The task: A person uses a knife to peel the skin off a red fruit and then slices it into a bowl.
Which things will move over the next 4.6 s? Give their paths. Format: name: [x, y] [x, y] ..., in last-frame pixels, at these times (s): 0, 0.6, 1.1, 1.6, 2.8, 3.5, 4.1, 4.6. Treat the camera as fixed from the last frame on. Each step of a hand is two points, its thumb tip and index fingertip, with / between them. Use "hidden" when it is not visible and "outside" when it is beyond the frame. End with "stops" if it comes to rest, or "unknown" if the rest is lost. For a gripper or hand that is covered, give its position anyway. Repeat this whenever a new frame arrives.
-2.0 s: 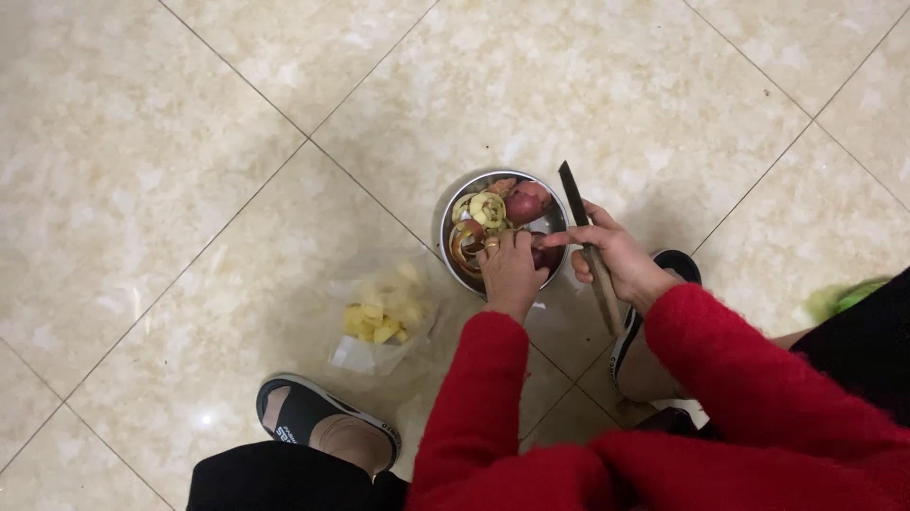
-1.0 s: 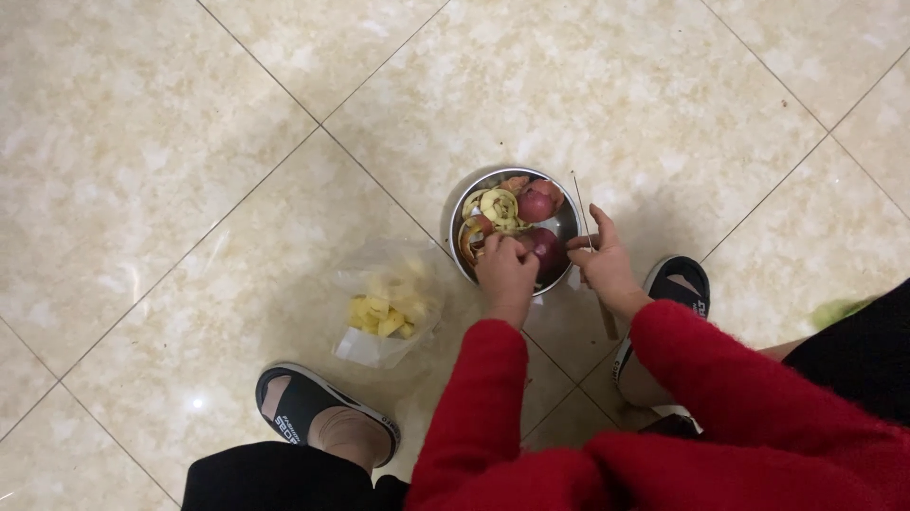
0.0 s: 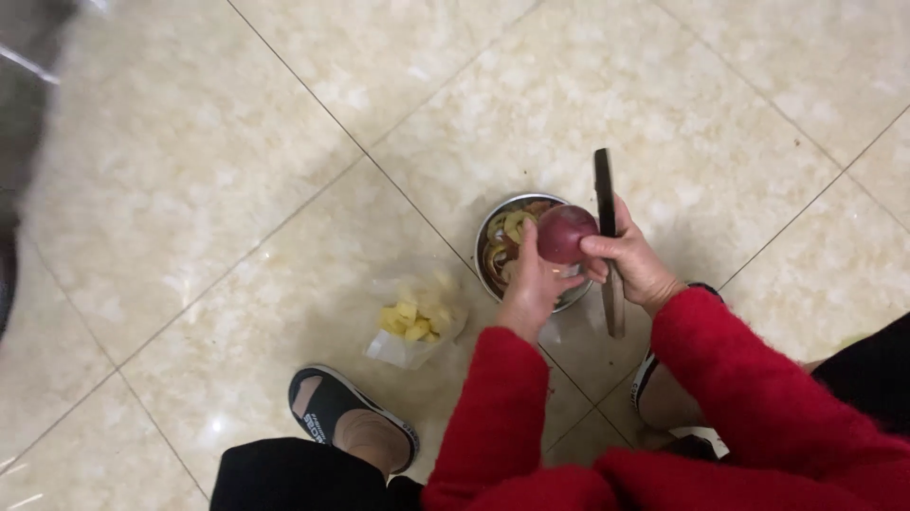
kitchen knife with dark blade: [609, 241] [689, 222] [660, 342] [627, 312] [604, 318] [621, 311] [629, 316] [636, 329]
dark red apple: [566, 234] [549, 258] [610, 314] [601, 288] [602, 295] [614, 302] [624, 318] [626, 295]
left hand: [528, 214]/[558, 227] [499, 221]/[541, 222] [541, 249]/[599, 255] [548, 237]/[582, 249] [554, 244]/[562, 247] [575, 291]/[560, 246] [618, 346]/[551, 263] [587, 266]/[602, 212]
right hand: [578, 244]/[595, 189] [682, 216]/[701, 151] [681, 382]/[651, 283] [642, 357]/[615, 275] [614, 361]/[618, 277] [625, 360]/[621, 251] [644, 358]/[626, 256] [646, 371]/[652, 234]

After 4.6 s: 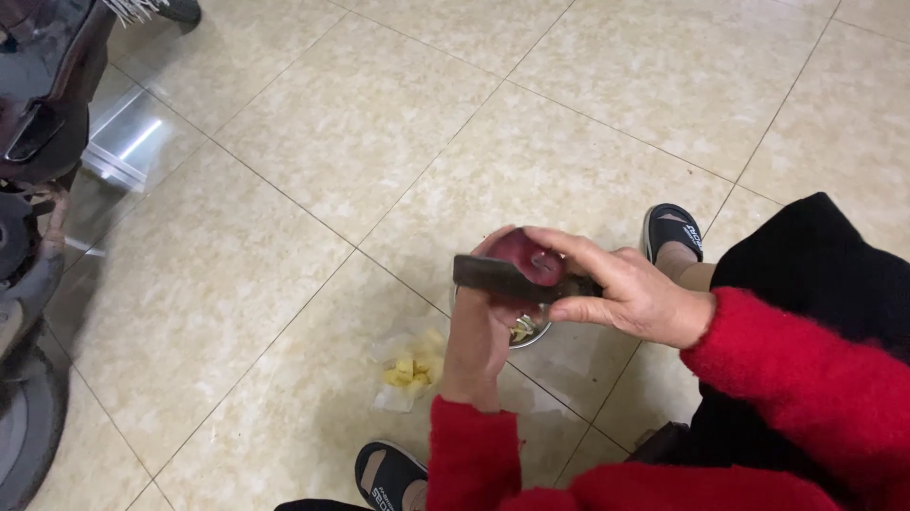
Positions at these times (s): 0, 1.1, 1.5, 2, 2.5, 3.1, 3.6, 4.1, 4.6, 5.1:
kitchen knife with dark blade: [533, 287] [539, 291] [541, 291] [537, 304] [536, 292] [544, 279] [554, 291] [551, 306] [499, 271] [507, 273]
dark red apple: [522, 267] [519, 274] [510, 267] [500, 271] [499, 269] [487, 259] [470, 271] [464, 272] [471, 273] [483, 280]
small round piece of red apple peel: hidden hidden hidden hidden hidden hidden [518, 267] [526, 281] [517, 313] [517, 313]
left hand: [492, 254]/[507, 227] [495, 290]/[492, 236] [510, 304]/[478, 240] [512, 310]/[473, 239] [524, 310]/[470, 247] [528, 280]/[461, 253] [458, 290]/[443, 249] [431, 275]/[460, 259] [434, 269]/[459, 254] [442, 266]/[479, 256]
right hand: [546, 312]/[525, 225] [555, 317]/[536, 235] [559, 321]/[537, 234] [556, 334]/[526, 247] [537, 320]/[509, 246] [537, 273]/[509, 241] [531, 257]/[522, 266] [522, 271]/[521, 270] [507, 288]/[479, 240] [526, 290]/[497, 237]

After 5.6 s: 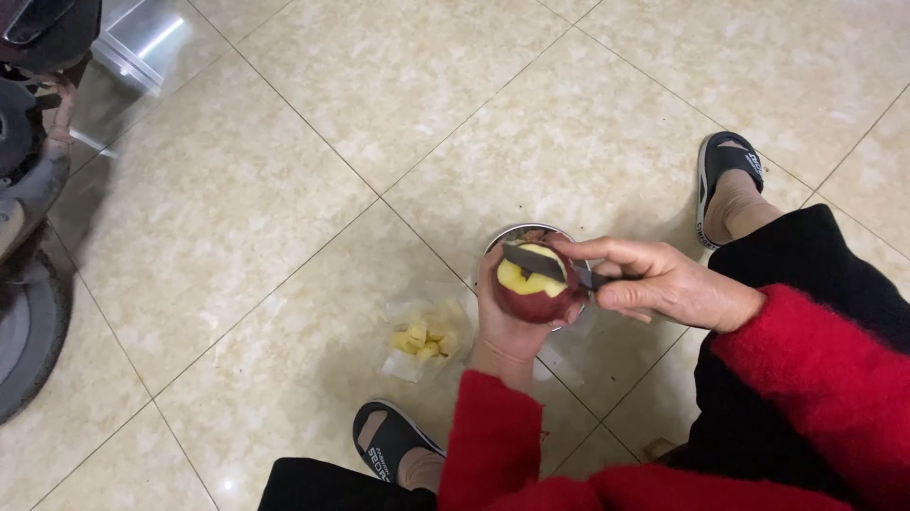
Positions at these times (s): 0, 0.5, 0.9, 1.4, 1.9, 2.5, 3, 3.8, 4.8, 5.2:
kitchen knife with dark blade: [576, 275] [580, 254] [588, 264] [578, 277] [578, 259] [580, 263] [572, 271] [576, 272] [572, 249] [571, 264]
dark red apple: [535, 281] [541, 244] [543, 262] [532, 289] [536, 247] [533, 273] [524, 270] [525, 257] [523, 264] [521, 267]
left hand: [499, 235]/[555, 239] [518, 242]/[523, 232] [505, 245]/[527, 236] [495, 245]/[537, 243] [497, 237]/[526, 230] [486, 243]/[545, 242] [482, 230]/[553, 235] [479, 227]/[530, 241] [488, 231]/[522, 227] [491, 227]/[534, 223]
right hand: [600, 297]/[565, 252] [582, 284]/[565, 217] [601, 292]/[574, 219] [596, 299]/[560, 258] [580, 285]/[564, 219] [584, 284]/[555, 237] [584, 297]/[558, 251] [571, 296]/[548, 224] [575, 271]/[551, 227] [574, 288]/[546, 230]

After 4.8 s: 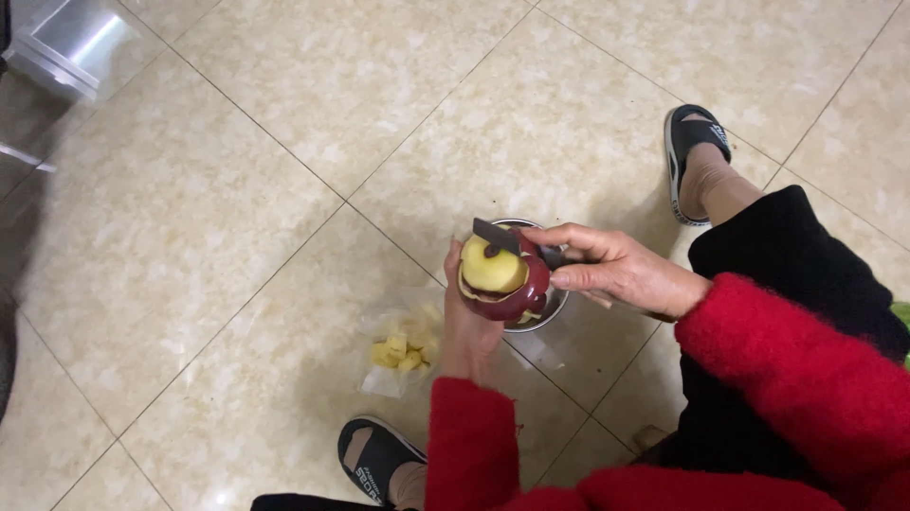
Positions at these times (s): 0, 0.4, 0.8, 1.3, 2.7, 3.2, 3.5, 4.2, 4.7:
kitchen knife with dark blade: [547, 255] [547, 271] [564, 270] [546, 243] [545, 250] [547, 256] [559, 268] [548, 249] [558, 248]
dark red apple: [498, 270] [497, 271] [501, 273] [504, 244] [506, 242] [505, 258] [507, 263] [509, 244] [512, 251]
left hand: [458, 238]/[494, 230] [462, 232]/[507, 224] [462, 230]/[514, 219] [489, 226]/[496, 211] [502, 247]/[494, 210] [503, 256]/[500, 210] [492, 276]/[506, 225] [522, 262]/[502, 214] [515, 283]/[497, 224]
right hand: [552, 279]/[524, 233] [552, 298]/[518, 236] [552, 277]/[523, 232] [549, 273]/[532, 215] [551, 275]/[528, 231] [551, 280]/[526, 229] [556, 282]/[529, 231] [547, 273]/[534, 213] [559, 268]/[534, 222]

